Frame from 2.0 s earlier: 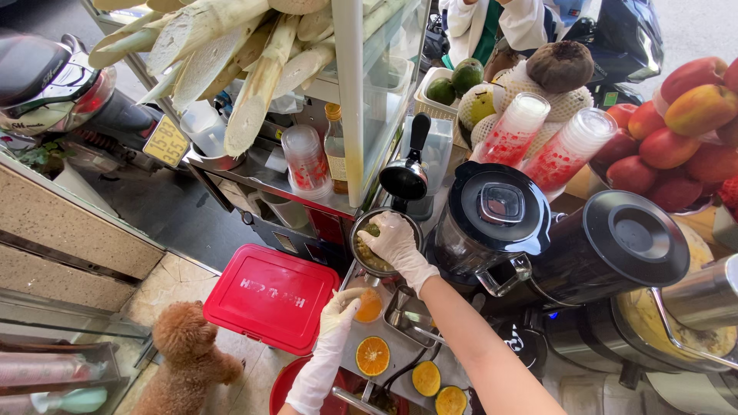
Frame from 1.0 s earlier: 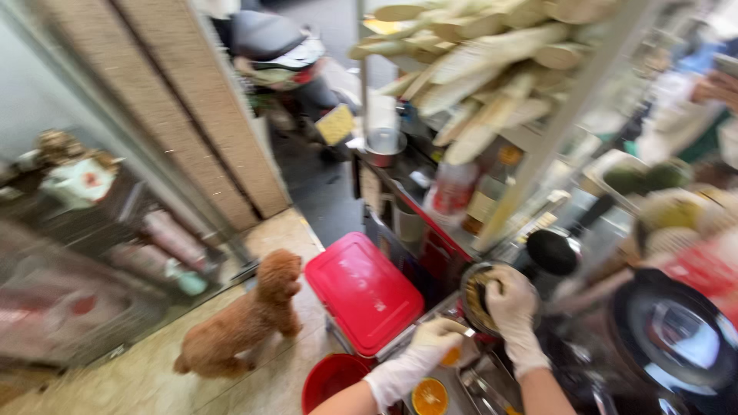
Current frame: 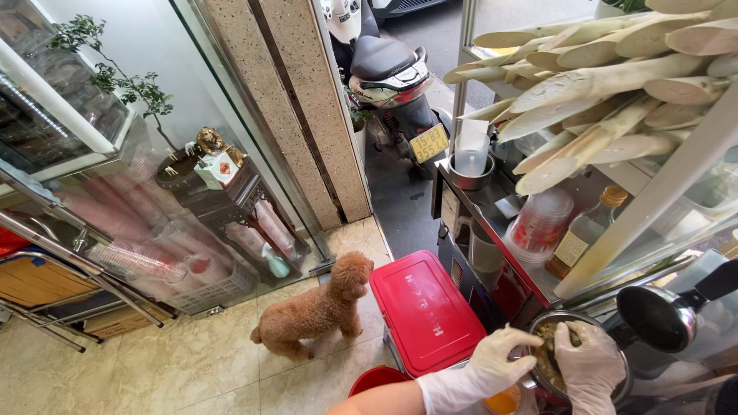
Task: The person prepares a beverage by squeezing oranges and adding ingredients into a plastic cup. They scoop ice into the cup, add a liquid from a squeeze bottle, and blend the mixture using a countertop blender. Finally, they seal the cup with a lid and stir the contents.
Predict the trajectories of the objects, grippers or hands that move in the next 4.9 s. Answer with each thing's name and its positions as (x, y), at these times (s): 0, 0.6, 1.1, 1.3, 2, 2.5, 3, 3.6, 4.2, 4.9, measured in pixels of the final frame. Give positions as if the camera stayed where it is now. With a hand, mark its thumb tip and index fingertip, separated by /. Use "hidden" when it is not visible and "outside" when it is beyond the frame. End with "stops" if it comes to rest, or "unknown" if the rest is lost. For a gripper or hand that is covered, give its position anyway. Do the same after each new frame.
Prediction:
green-skinned orange half: (573, 341) hidden hidden hidden (572, 311) outside outside stops
green-skinned orange half: outside outside outside outside outside outside (467, 408) (556, 394) (573, 310) hidden
left hand: (532, 363)/(537, 346) (606, 373)/(611, 354) (611, 378)/(607, 360) (614, 375)/(608, 358) (530, 308)/(523, 277) (467, 407)/(479, 358) outside/(492, 388) (500, 393)/(502, 332) (534, 312)/(538, 283) (637, 342)/(641, 324)
right hand: (563, 327)/(568, 325) (550, 338)/(559, 329) (546, 338)/(554, 324) (549, 332)/(555, 314) (552, 319)/(576, 293) outside outside (608, 399)/(570, 366) (549, 301)/(581, 289) (552, 310)/(575, 295)

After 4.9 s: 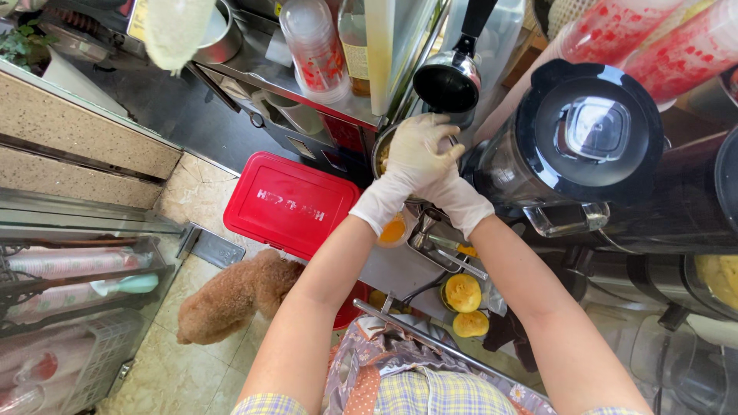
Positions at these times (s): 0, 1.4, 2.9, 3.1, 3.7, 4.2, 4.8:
left hand: (459, 151)/(454, 132) (449, 140)/(448, 124) (458, 132)/(457, 114) (442, 141)/(439, 117) (357, 233)/(355, 220) (362, 252)/(363, 242) (383, 233)/(382, 223)
right hand: (393, 168)/(400, 139) (392, 164)/(396, 139) (398, 157)/(404, 133) (402, 156)/(405, 133) (401, 150)/(398, 145) (394, 140)/(402, 142) (385, 160)/(395, 155)

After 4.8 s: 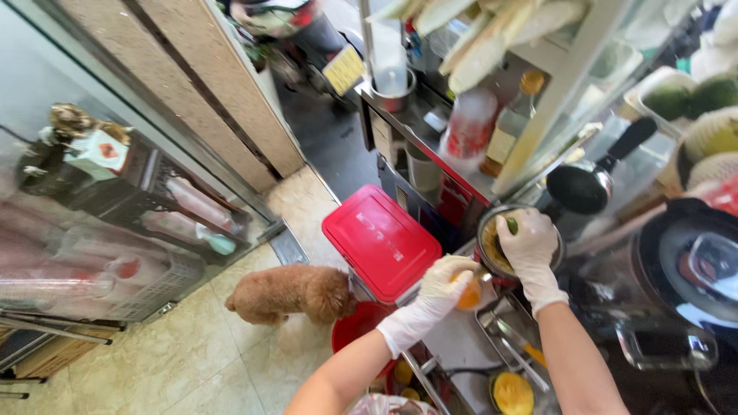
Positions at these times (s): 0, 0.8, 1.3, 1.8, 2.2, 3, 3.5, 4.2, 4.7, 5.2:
green-skinned orange half: hidden hidden hidden hidden hidden (517, 225) (517, 220) (519, 218) (531, 245) (545, 277)
left hand: (469, 274)/(472, 266) (577, 251)/(574, 240) (565, 246)/(564, 234) (558, 235)/(555, 224) (552, 228)/(550, 218) (481, 225)/(487, 207) (416, 271)/(424, 262) (393, 283)/(402, 277) (384, 282)/(392, 278) (402, 304)/(410, 299)
right hand: (498, 217)/(509, 217) (515, 233)/(522, 224) (512, 233)/(522, 221) (502, 231)/(511, 212) (494, 233)/(505, 214) (507, 216)/(512, 214) (511, 208)/(512, 201) (513, 209)/(512, 204) unknown

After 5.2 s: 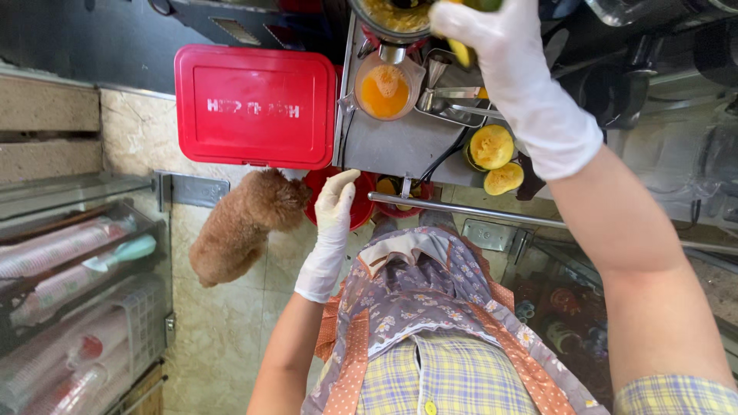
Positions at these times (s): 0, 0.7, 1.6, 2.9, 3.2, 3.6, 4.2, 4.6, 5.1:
green-skinned orange half: (470, 29) (505, 184) hidden hidden hidden hidden hidden hidden hidden
squeezed orange peel half: (503, 179) (493, 193) hidden hidden hidden hidden hidden hidden hidden
dark maroon cloth: (530, 179) (530, 179) (530, 179) (477, 168) stops
black plastic pitcher: (600, 98) (600, 98) (600, 98) (600, 98) (600, 98) (602, 99) (632, 127) (605, 120) (606, 152)
left hand: (352, 187)/(354, 174) (472, 162)/(452, 143) (407, 242)/(382, 220) (558, 157)/(572, 128) (554, 105)/(576, 68) (553, 119)/(572, 80) (596, 201)/(603, 170) (566, 193)/(582, 164) outside
right hand: (454, 25)/(457, 4) (511, 187)/(526, 167) (437, 245)/(445, 231) (615, 135)/(619, 131) (632, 115)/(635, 111) (650, 85)/(647, 76) (584, 149)/(685, 98) (586, 147)/(665, 98) (585, 184)/(669, 100)

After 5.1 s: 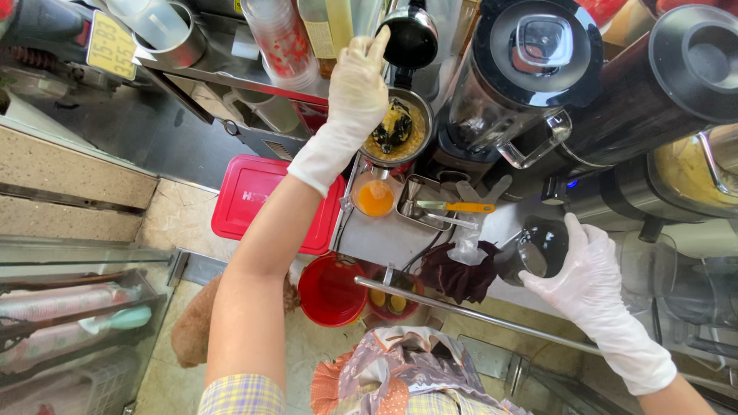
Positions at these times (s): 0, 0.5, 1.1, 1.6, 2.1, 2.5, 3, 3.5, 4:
dark maroon cloth: (459, 271) (459, 271) (459, 271) (459, 271) (459, 271) (459, 271) (459, 271) (479, 256) (521, 262)
black plastic pitcher: (534, 248) (435, 173) (403, 159) (429, 185) (550, 258) (559, 214) stops
citrus juicer press lever: (407, 38) (434, 40) (430, 54) (406, 89) (401, 111) (406, 114) (408, 117) (406, 112) (403, 110)
left hand: (375, 78)/(383, 28) (404, 44)/(421, 6) (389, 82)/(414, 37) (363, 108)/(383, 90) (406, 86)/(374, 45) (411, 96)/(375, 60) (412, 102)/(376, 68) (411, 98)/(379, 58) (406, 99)/(370, 62)
right hand: (526, 275)/(573, 215) (433, 197)/(464, 148) (395, 160)/(437, 134) (435, 220)/(472, 154) (524, 281)/(568, 244) (521, 235)/(558, 211) (500, 280)/(514, 260) (485, 288)/(483, 266) outside

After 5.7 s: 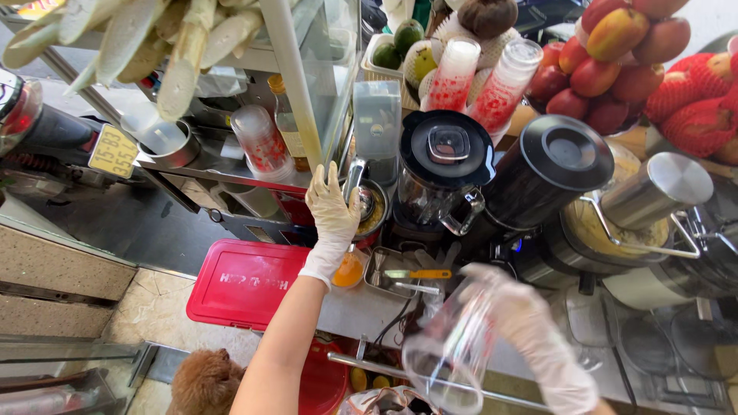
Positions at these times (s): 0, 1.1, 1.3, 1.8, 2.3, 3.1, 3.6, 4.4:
citrus juicer press lever: (360, 198) (368, 205) (369, 206) (373, 205) (374, 205) (370, 199) (409, 193) hidden
clear plastic cup with red print: (453, 346) (429, 361) (410, 343) (438, 335) (435, 330) (432, 320) (432, 320) hidden
left hand: (357, 190)/(330, 162) (363, 195)/(336, 170) (364, 197)/(339, 173) (365, 195)/(342, 175) (367, 193)/(345, 171) (366, 194)/(345, 163) (445, 254)/(455, 223) (683, 325)/(711, 300)
right hand: (513, 283)/(474, 269) outside/(411, 374) (393, 389)/(402, 361) (416, 351)/(439, 335) (414, 354)/(444, 332) (436, 372)/(452, 352) (613, 407)/(629, 407) outside

